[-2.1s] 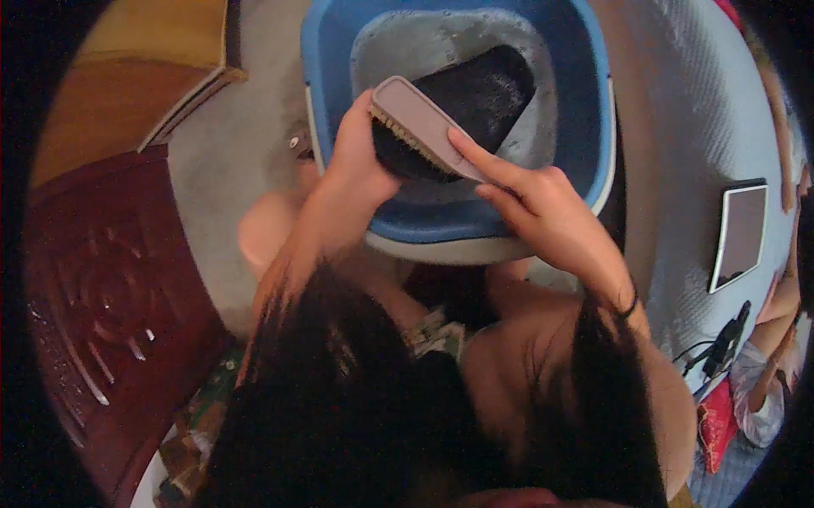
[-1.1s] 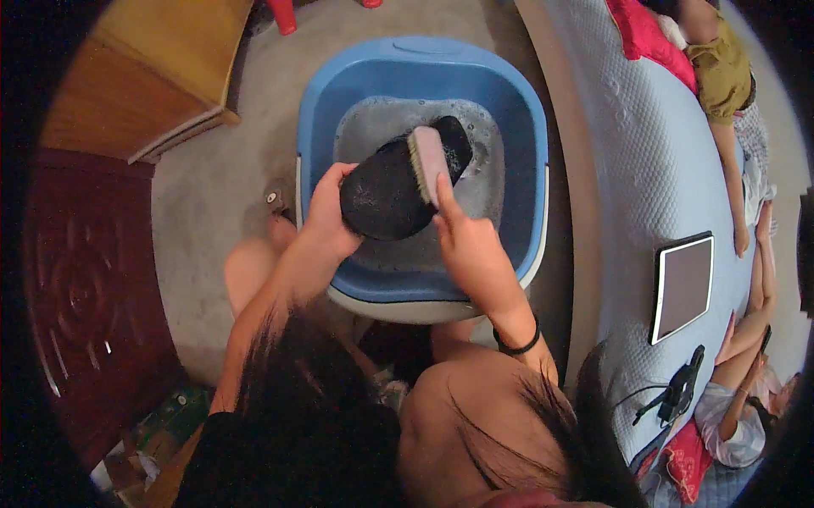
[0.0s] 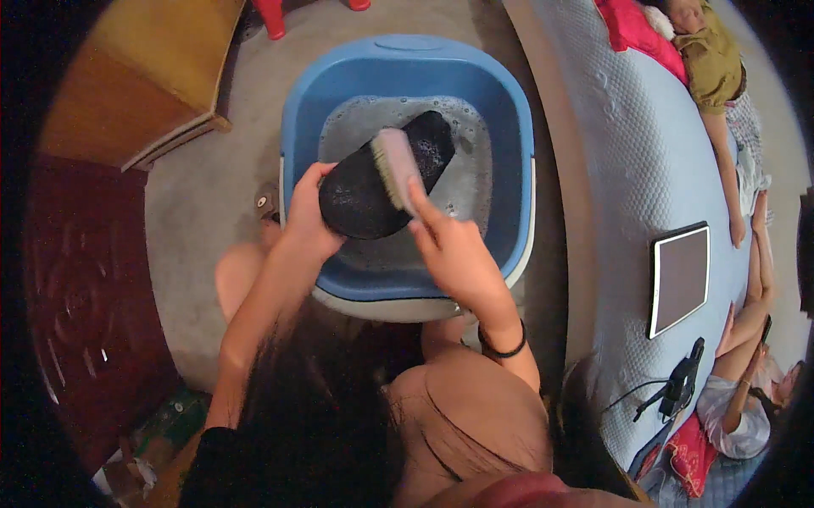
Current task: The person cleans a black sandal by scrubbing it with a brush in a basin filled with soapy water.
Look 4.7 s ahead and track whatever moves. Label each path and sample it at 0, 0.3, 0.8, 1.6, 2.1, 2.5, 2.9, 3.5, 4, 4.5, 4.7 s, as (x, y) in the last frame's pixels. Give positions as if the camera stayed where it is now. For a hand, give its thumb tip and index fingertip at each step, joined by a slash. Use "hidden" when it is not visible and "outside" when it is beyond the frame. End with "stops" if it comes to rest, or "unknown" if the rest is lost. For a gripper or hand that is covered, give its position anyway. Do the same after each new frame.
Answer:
pink long-handled scrub brush: (418, 210) (434, 202) (401, 217) (390, 225) (385, 221) (391, 223) (389, 229) (389, 224) (387, 231) (388, 228) (382, 232)
left hand: (332, 168)/(354, 167) (334, 167)/(355, 167) (325, 151)/(361, 160) (365, 166)/(381, 173) (368, 165)/(386, 167) (364, 166)/(382, 170) (364, 178)/(380, 178) (363, 173)/(379, 177) (362, 176)/(377, 176) (363, 169)/(375, 168) (354, 173)/(368, 171)
right hand: (416, 230)/(409, 183) (419, 227)/(415, 182) (400, 237)/(401, 179) (394, 250)/(375, 187) (393, 421)/(356, 330) (350, 392)/(335, 310) (341, 380)/(339, 303) (370, 394)/(384, 321) (393, 380)/(409, 320) (390, 366)/(407, 311) (388, 367)/(403, 312)

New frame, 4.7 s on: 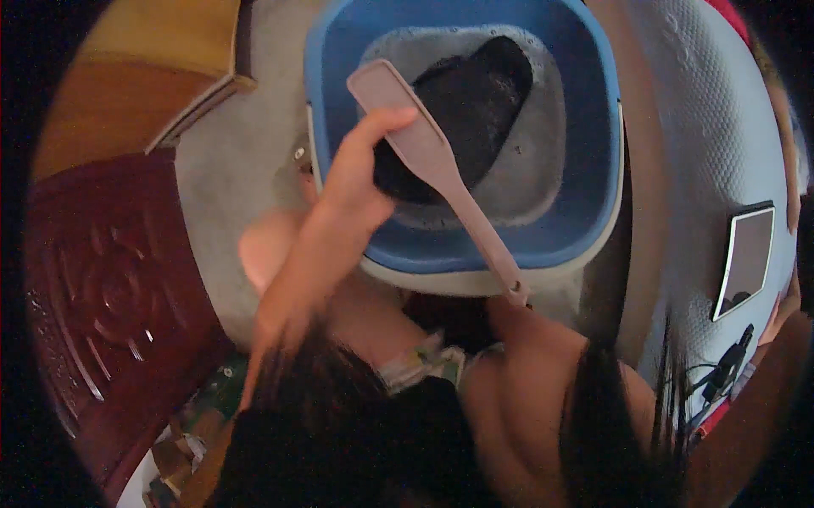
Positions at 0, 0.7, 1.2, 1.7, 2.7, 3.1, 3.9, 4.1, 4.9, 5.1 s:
black sandal: (458, 121) (456, 122) (469, 121) (467, 124) (462, 123) (465, 129) (468, 128) (460, 131) (468, 134) (472, 137)
pink long-handled scrub brush: (448, 180) (442, 187) (459, 176) (461, 179) (487, 184) (475, 210) (515, 147) (490, 195) (488, 209) (526, 145)
left hand: (411, 109)/(426, 106) (416, 118)/(426, 111) (426, 113)/(438, 111) (424, 116)/(441, 118) (390, 109)/(429, 110) (397, 118)/(429, 118) (398, 120)/(426, 116) (396, 125)/(426, 121) (400, 124)/(430, 122) (414, 121)/(443, 122)
right hand: (466, 374)/(489, 300) (466, 368)/(484, 298) (481, 367)/(486, 312) (589, 108)/(584, 34) (499, 192)/(484, 139) (498, 213)/(476, 163) (519, 178)/(503, 130) (505, 201)/(485, 150) (495, 212)/(485, 159) (519, 161)/(521, 137)

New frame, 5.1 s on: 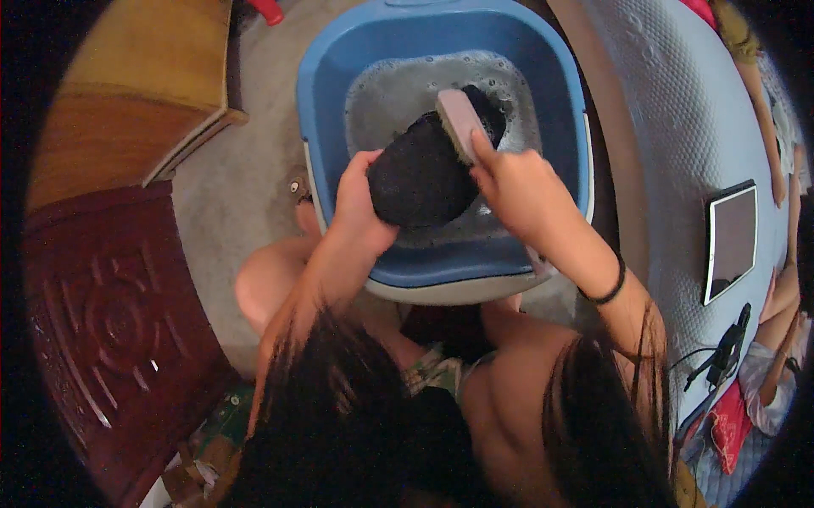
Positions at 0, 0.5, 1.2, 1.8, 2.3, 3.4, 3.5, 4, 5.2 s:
black sandal: (435, 161) (427, 164) (425, 161) (423, 159) (427, 162) (421, 152) (418, 162) (435, 170) (415, 164)
pink long-handled scrub brush: (483, 163) (458, 209) (475, 178) (467, 177) (502, 145) (426, 204) (455, 147) (491, 97) (463, 164)
right hand: (477, 178)/(478, 155) (466, 209)/(452, 165) (480, 182)/(470, 141) (478, 188)/(466, 149) (494, 154)/(493, 128) (438, 220)/(412, 167) (453, 155)/(441, 117) (467, 92)/(469, 95) (459, 171)/(433, 128)

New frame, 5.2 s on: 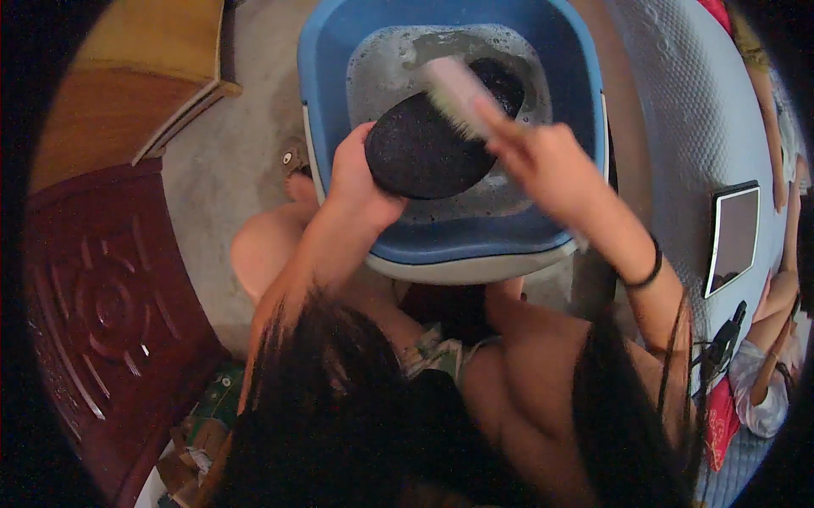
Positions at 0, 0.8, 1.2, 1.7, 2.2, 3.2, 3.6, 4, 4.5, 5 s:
black sandal: (441, 132) (450, 139) (453, 131) (471, 137) (461, 144) (459, 139) (458, 131) (453, 137) (461, 134) (446, 129)
pink long-handled scrub brush: (497, 135) (519, 156) (518, 87) (534, 80) (527, 123) (526, 84) (477, 191) (522, 120) (531, 78) (513, 155)
left hand: (381, 124)/(409, 116) (389, 125)/(414, 121) (395, 117)/(417, 113) (411, 118)/(433, 116) (410, 121)/(437, 118) (399, 126)/(427, 120) (396, 123)/(428, 115) (401, 125)/(426, 114) (403, 124)/(432, 116) (393, 122)/(421, 114)
right hand: (492, 142)/(468, 95) (515, 163)/(502, 120) (506, 81)/(498, 67) (517, 80)/(507, 70) (523, 137)/(505, 86) (504, 78)/(492, 73) (485, 208)/(457, 154) (514, 119)/(501, 93) (511, 68)/(504, 69) (522, 167)/(499, 126)

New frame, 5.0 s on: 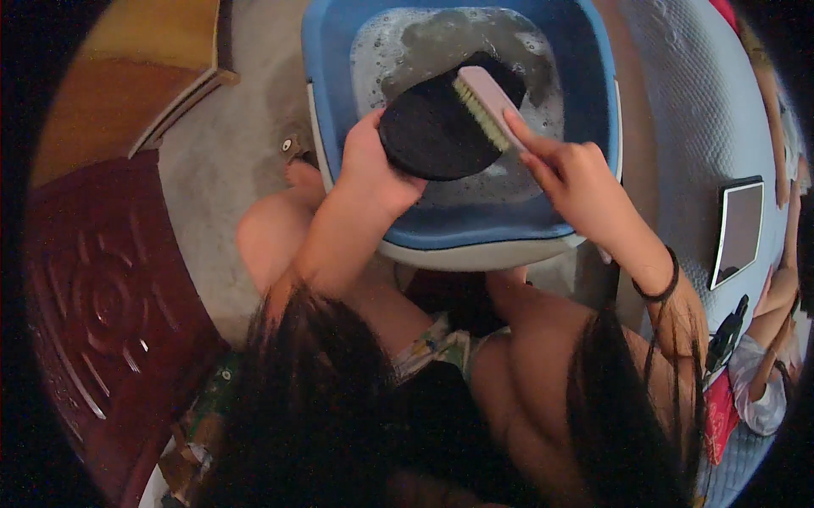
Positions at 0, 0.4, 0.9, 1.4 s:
pink long-handled scrub brush: (521, 146) (537, 103) (507, 81) (488, 153)
right hand: (530, 159)/(506, 116) (529, 102)/(521, 89) (497, 75)/(480, 66) (494, 167)/(465, 119)

